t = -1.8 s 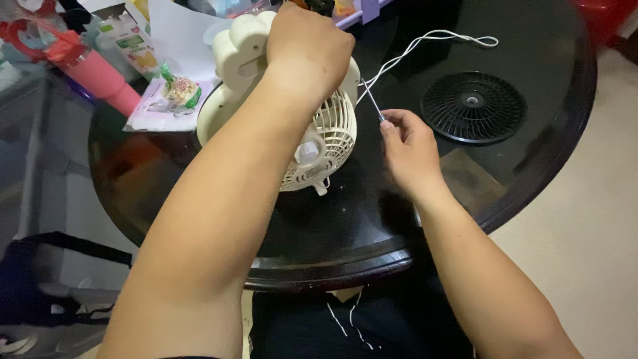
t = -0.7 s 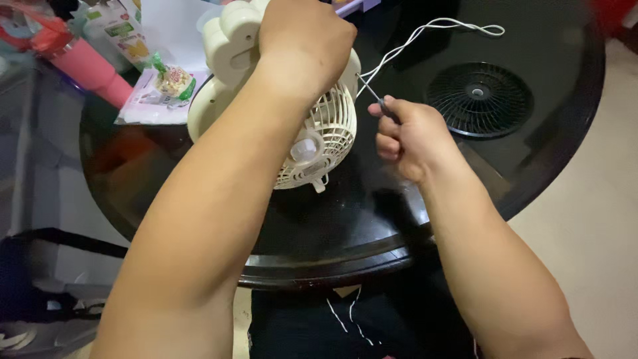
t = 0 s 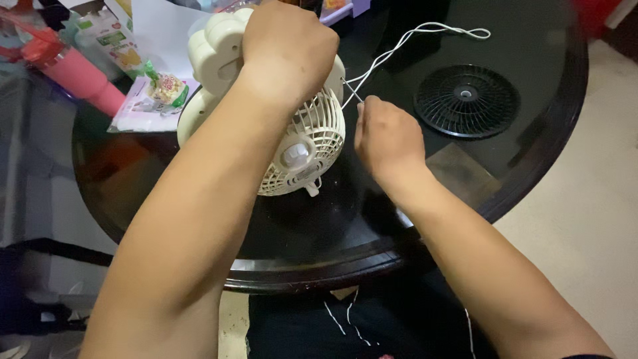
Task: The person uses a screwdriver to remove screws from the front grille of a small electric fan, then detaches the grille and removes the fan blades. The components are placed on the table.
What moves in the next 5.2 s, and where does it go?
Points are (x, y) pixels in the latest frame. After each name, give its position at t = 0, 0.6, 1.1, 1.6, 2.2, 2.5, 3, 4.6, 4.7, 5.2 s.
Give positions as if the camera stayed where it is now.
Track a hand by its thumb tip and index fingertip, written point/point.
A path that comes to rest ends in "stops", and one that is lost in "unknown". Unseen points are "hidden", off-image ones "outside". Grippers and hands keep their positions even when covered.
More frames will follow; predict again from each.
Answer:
blue-handled screwdriver: (365, 105) (370, 103) (370, 102) (370, 105) (373, 105) (373, 105) (372, 106) (363, 95) (366, 97) (354, 209)
left hand: (304, 58)/(308, 58) (309, 51)/(313, 50) (308, 55)/(314, 47) (307, 53)/(314, 46) (308, 53)/(315, 46) (308, 56)/(314, 50) (312, 53)/(318, 51) unknown
right hand: (359, 107)/(370, 116) (363, 102)/(369, 91) (375, 97)/(387, 81) (377, 102)/(391, 87) (385, 101)/(395, 89) (386, 99)/(400, 87) (384, 96)/(384, 92) (363, 93)/(376, 79) (368, 98)/(380, 85) (352, 210)/(354, 189)

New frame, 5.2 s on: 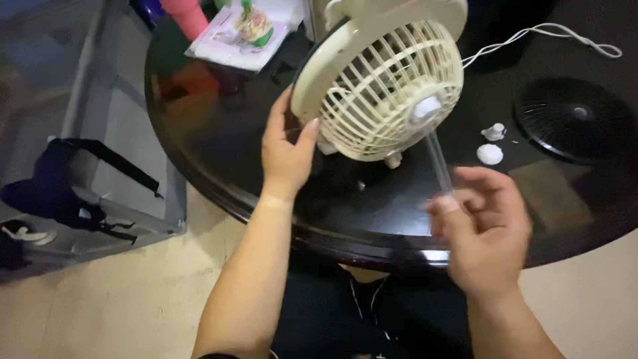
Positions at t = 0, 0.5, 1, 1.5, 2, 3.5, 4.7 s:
cream electric fan: (379, 75) (394, 81) (397, 81) (396, 81) (398, 82) (405, 89) (397, 92)
blue-handled screwdriver: (448, 193) (374, 166) (370, 160) (370, 153) (364, 151) (390, 154) (396, 147)
left hand: (318, 125)/(292, 89) (338, 130)/(318, 94) (340, 132)/(317, 89) (340, 132)/(318, 91) (341, 133)/(318, 89) (334, 123)/(320, 94) (329, 125)/(329, 109)
right hand: (446, 195)/(453, 174) (373, 172)/(372, 158) (367, 166)/(367, 154) (370, 149)/(369, 150) (360, 155)/(367, 148) (395, 156)/(392, 146) (402, 158)/(393, 136)

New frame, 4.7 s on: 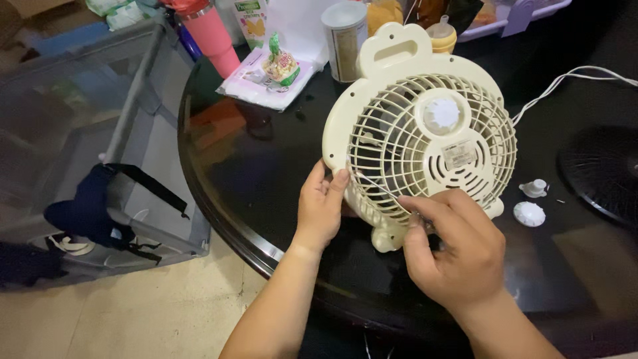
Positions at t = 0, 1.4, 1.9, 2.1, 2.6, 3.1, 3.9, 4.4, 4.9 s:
cream electric fan: (419, 138) (425, 123) (437, 124) (436, 116) (441, 116) (439, 118) (439, 120) (437, 120) (449, 118)
blue-handled screwdriver: (411, 209) (352, 172) (353, 169) (361, 163) (363, 168) (366, 172) (364, 177) (405, 193) (393, 199)
left hand: (344, 171)/(346, 153) (349, 174)/(344, 150) (357, 167)/(347, 140) (363, 159)/(353, 132) (367, 159)/(352, 129) (368, 161)/(351, 130) (369, 163)/(348, 129) (364, 174)/(348, 134) (351, 117)/(384, 113)
right hand: (417, 220)/(407, 197) (363, 204)/(351, 178) (355, 179)/(358, 169) (367, 172)/(365, 153) (371, 177)/(366, 164) (371, 172)/(370, 160) (374, 185)/(367, 173) (407, 190)/(412, 201) (397, 199)/(387, 212)

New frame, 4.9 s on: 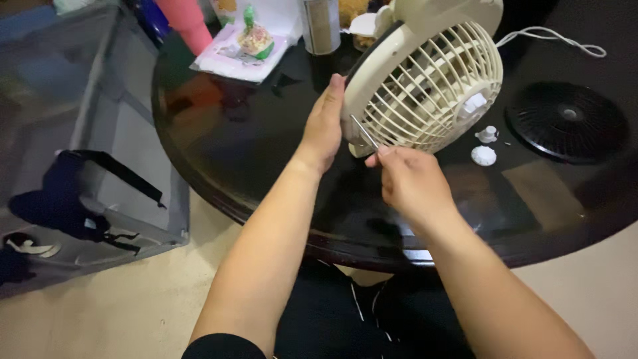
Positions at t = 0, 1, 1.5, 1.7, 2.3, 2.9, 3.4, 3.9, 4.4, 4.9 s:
cream electric fan: (422, 75) (420, 87) stops
blue-handled screwdriver: (378, 150) (377, 145) (382, 147) (379, 151) (381, 147) (380, 147) (379, 145) (389, 148) (389, 149) (398, 148)
left hand: (336, 77)/(364, 77) (338, 84)/(364, 86) (338, 85)/(363, 88) (337, 85)/(362, 91) (338, 87)/(366, 90) (341, 86)/(367, 90) (342, 86)/(368, 89) (345, 87)/(369, 95) (349, 87)/(370, 98) (348, 89)/(371, 92)
right hand: (381, 149)/(373, 164) (376, 150)/(381, 158) (378, 154)/(382, 158) (383, 149)/(381, 169) (385, 143)/(386, 163) (377, 152)/(385, 164) (376, 152)/(392, 162) (393, 150)/(389, 162) (387, 155)/(394, 150) (402, 149)/(416, 139)

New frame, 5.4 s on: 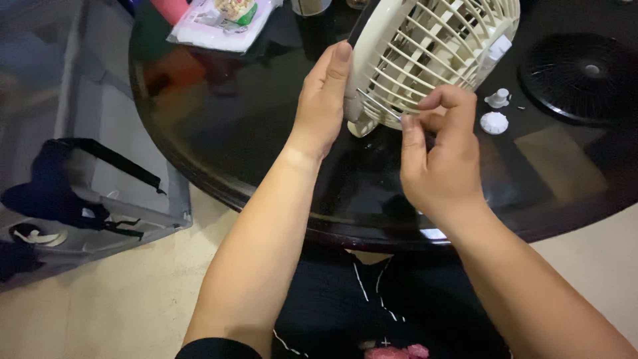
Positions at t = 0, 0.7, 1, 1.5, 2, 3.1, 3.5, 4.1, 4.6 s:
blue-handled screwdriver: (404, 120) (409, 120) (410, 126) (421, 119) (411, 125) (408, 118) (409, 121) stops
right hand: (409, 120)/(431, 103) (417, 117)/(443, 107) (421, 118)/(438, 109) (440, 105)/(452, 103) (422, 117)/(439, 111) (416, 121)/(445, 102) (411, 121)/(442, 106) (422, 122)/(444, 109) (419, 124)/(445, 108)

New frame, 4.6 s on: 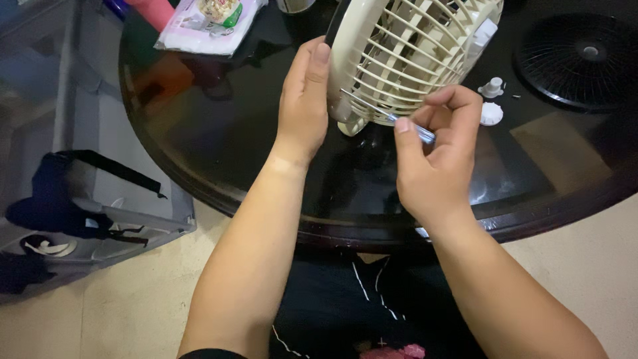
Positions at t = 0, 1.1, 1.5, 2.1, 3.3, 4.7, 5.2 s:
cream electric fan: (413, 42) (404, 45) (406, 44) (373, 53) (384, 50) (375, 43) (373, 42)
blue-handled screwdriver: (394, 119) (424, 157) (417, 163) (411, 151) (395, 162) (360, 152) (365, 147)
left hand: (319, 52)/(341, 42) (311, 93)/(325, 68) (357, 112)/(332, 81) (318, 103)/(317, 90) (318, 104)/(322, 92) (320, 101)/(317, 89) (319, 101)/(317, 86)
right hand: (405, 118)/(430, 100) (426, 155)/(434, 149) (422, 165)/(421, 160) (421, 152)/(422, 147) (397, 174)/(404, 161) (369, 161)/(371, 160) (366, 155)/(369, 149)

